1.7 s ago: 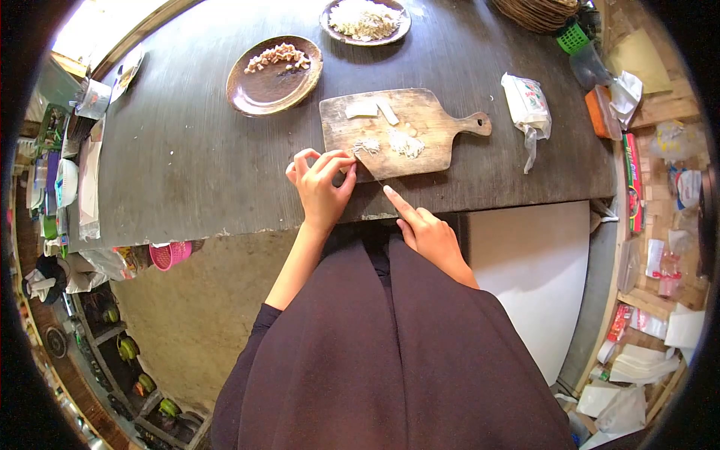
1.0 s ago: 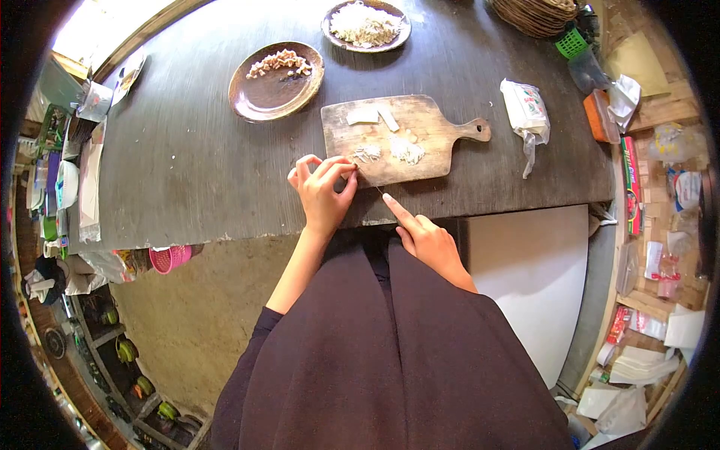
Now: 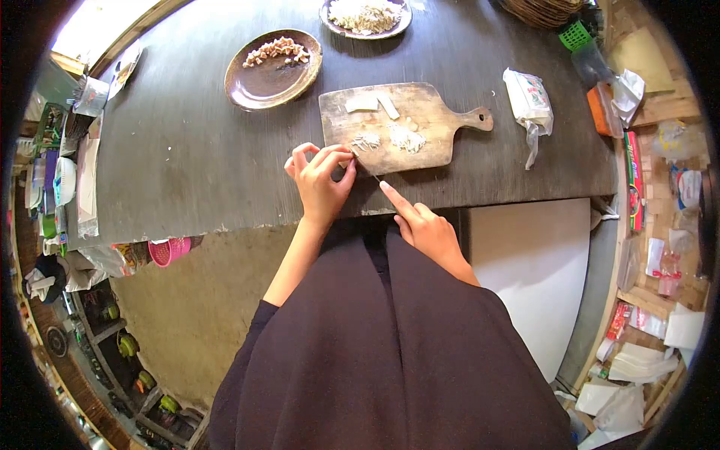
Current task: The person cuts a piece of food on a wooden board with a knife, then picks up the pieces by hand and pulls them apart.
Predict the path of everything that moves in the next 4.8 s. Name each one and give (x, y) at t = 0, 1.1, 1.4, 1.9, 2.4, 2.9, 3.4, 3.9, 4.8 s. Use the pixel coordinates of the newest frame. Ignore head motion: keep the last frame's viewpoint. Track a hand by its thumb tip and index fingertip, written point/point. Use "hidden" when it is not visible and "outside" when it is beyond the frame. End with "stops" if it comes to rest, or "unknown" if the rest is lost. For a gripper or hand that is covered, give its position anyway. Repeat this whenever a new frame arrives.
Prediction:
black-handled kitchen knife: (378, 180) (375, 181) (386, 196) (434, 252) (500, 318) (516, 351) (519, 370) (516, 367) (479, 299)
left hand: (350, 162)/(349, 157) (352, 164)/(349, 163) (353, 170)/(352, 161) (391, 228)/(393, 216) (473, 294)/(475, 284) (503, 335)/(506, 324) (505, 351)/(511, 339) (507, 348)/(514, 336) (406, 286)/(404, 266)
right hand: (394, 218)/(385, 184) (389, 219)/(381, 185) (397, 232)/(393, 199) (427, 282)/(446, 252) (484, 333)/(512, 317) (499, 362)/(525, 351) (500, 377)/(525, 373) (498, 374)/(520, 369) (464, 322)/(492, 297)

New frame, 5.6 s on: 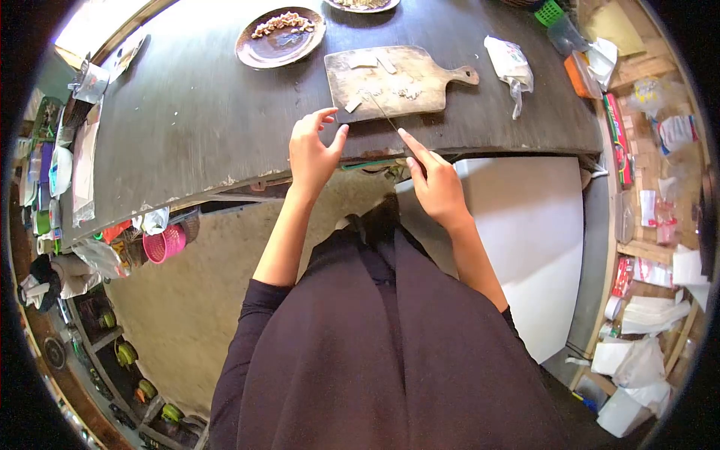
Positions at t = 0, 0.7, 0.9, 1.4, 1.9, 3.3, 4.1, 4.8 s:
black-handled kitchen knife: (396, 127) (398, 105) (392, 113) (391, 117) (391, 113) (385, 115) (384, 112) (378, 115)
left hand: (345, 129)/(334, 111) (357, 108)/(351, 98) stops
right hand: (411, 162)/(403, 130) (421, 134)/(409, 108) (412, 142)/(401, 112) (413, 146)/(400, 117) (411, 142)/(400, 111) (407, 147)/(394, 116) (403, 146)/(394, 112) (394, 146)/(384, 114)

